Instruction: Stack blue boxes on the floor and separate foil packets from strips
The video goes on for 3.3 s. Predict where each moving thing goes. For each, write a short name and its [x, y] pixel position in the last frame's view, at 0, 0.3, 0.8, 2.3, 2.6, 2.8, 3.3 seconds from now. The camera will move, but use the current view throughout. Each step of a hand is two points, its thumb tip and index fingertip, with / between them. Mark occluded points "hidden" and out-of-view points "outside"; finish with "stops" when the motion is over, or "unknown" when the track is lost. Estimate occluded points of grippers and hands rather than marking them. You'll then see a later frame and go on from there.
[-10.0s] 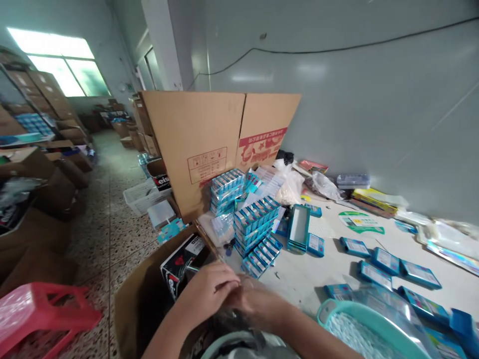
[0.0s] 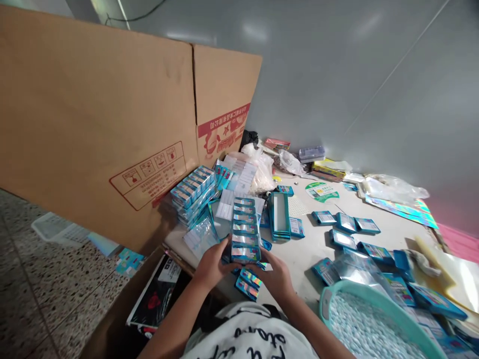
wrapped pack of blue boxes: [245, 230] [245, 231] [245, 229] [276, 233] outside hidden hidden
right hand: [250, 265]/[256, 249] [249, 264]/[262, 234] [253, 263]/[253, 242] [283, 248]/[284, 233] unknown

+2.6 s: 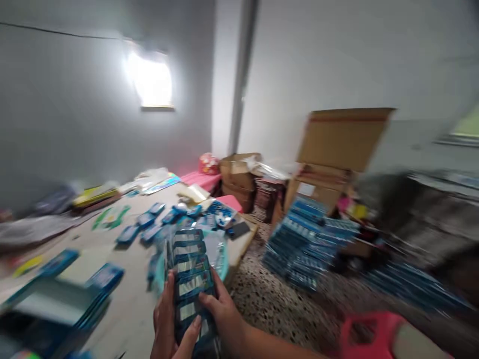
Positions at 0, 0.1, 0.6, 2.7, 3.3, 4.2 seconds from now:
wrapped pack of blue boxes: [193, 287] [279, 263] [433, 268] [314, 203] stops
left hand: [214, 300]/[197, 269] [278, 286]/[264, 253] [420, 249]/[400, 248] [307, 198]/[293, 197] [306, 193]/[301, 196] [305, 193]/[303, 197]
right hand: [203, 293]/[202, 264] [291, 264]/[283, 252] [445, 270]/[443, 267] [320, 200]/[315, 196] [313, 199]/[311, 198] [332, 202]/[328, 205]

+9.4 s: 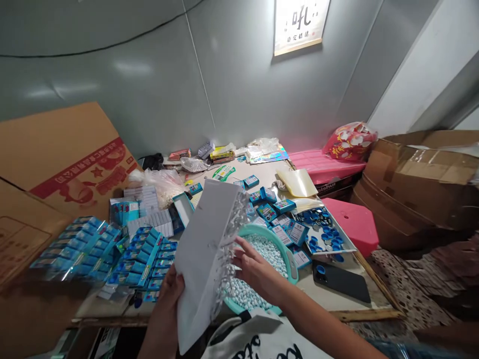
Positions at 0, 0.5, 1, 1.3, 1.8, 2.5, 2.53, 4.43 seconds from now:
silver foil packet strip: [207, 259] [225, 258] [239, 267] [227, 278] [233, 275] [229, 274] [225, 278] [111, 303]
left hand: [184, 270]/[182, 262] [200, 272]/[193, 263] [196, 270]/[189, 260] [229, 264]/[223, 236] [201, 260]/[203, 261] [188, 284]/[191, 284] [198, 287]/[206, 285] [111, 277]/[108, 271]
right hand: [243, 256]/[231, 240] [245, 251]/[241, 235] [240, 255]/[238, 250] [234, 268]/[226, 261] [239, 256]/[235, 262] [229, 261]/[230, 268] [227, 264]/[227, 270] [131, 272]/[143, 265]

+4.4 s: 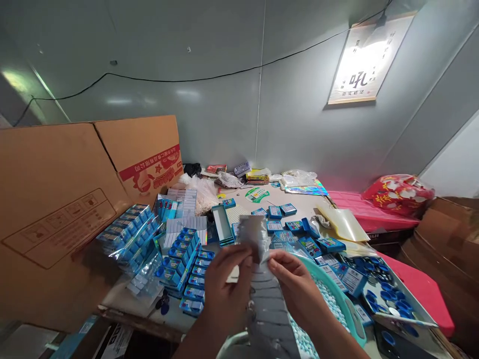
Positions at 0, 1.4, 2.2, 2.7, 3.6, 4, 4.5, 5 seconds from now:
silver foil packet strip: [262, 284] [266, 268] [280, 239] [261, 245] [234, 272] [233, 266] [218, 263] [231, 261]
left hand: [246, 260]/[254, 253] [236, 249]/[235, 249] [234, 256]/[234, 254] [216, 258]/[217, 252] [231, 259]/[231, 254] [226, 252]/[227, 264] [215, 245]/[215, 256] [227, 255]/[231, 246]
right hand: [271, 261]/[269, 257] [288, 248]/[291, 247] [296, 242]/[300, 244] [275, 246]/[280, 249] [247, 265]/[250, 261] [245, 263]/[245, 264] [259, 259]/[256, 260] [257, 249]/[259, 232]

